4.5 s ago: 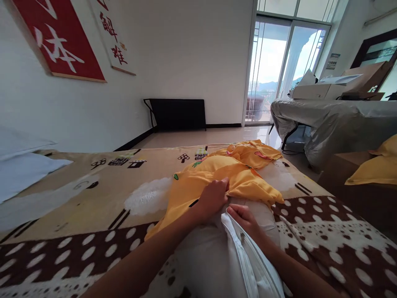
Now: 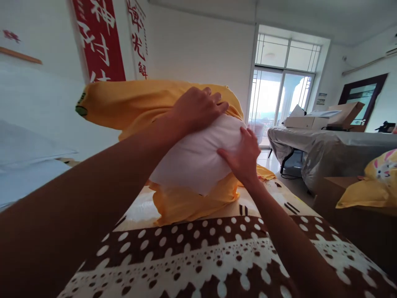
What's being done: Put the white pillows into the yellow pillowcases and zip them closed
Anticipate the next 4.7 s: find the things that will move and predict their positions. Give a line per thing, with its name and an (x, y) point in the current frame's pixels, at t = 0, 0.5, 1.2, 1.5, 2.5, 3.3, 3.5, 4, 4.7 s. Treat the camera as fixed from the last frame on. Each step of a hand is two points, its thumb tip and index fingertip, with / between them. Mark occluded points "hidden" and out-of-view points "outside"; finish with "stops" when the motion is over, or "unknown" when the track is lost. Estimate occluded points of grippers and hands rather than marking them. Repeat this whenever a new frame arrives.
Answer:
white pillow: (198, 157) (176, 169) (189, 148) (187, 152) (215, 154) (217, 151) (223, 160) (215, 154) (244, 162)
yellow pillowcase: (180, 124) (165, 117) (179, 133) (182, 131) (203, 140) (195, 143) (189, 136) (184, 145) (204, 145)
left hand: (217, 109)/(219, 115) (240, 123)/(240, 130) (144, 146)/(142, 142) (146, 153)/(142, 143) (172, 131)/(170, 121) (197, 118)/(192, 112) (225, 107)/(224, 109) (214, 105)/(210, 111) (222, 229)/(228, 220)
right hand: (218, 150)/(236, 127) (186, 165)/(219, 137) (211, 148)/(231, 129) (199, 154)/(207, 123) (183, 174)/(178, 145) (197, 168)/(200, 139) (197, 171)/(197, 163) (208, 157)/(194, 155) (243, 68)/(244, 79)

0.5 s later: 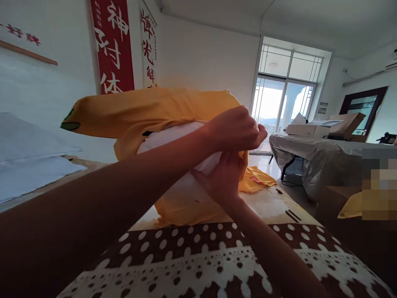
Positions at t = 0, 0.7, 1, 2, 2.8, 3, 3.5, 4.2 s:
white pillow: (186, 170) (198, 151) (196, 154) (222, 157) (226, 155) (231, 163) (223, 157) (250, 166)
yellow pillowcase: (180, 120) (189, 136) (192, 134) (210, 144) (205, 146) (200, 139) (196, 148) (212, 148)
left hand: (249, 129)/(248, 136) (156, 146)/(154, 143) (157, 153)/(154, 143) (183, 133)/(181, 124) (209, 122)/(204, 116) (237, 114)/(235, 115) (226, 112)/(221, 117) (224, 233)/(230, 224)
right hand: (195, 167)/(227, 141) (218, 151)/(238, 134) (209, 156)/(218, 128) (192, 176)/(188, 147) (205, 170)/(210, 142) (205, 173)/(204, 165) (216, 160)/(202, 158) (254, 79)/(253, 88)

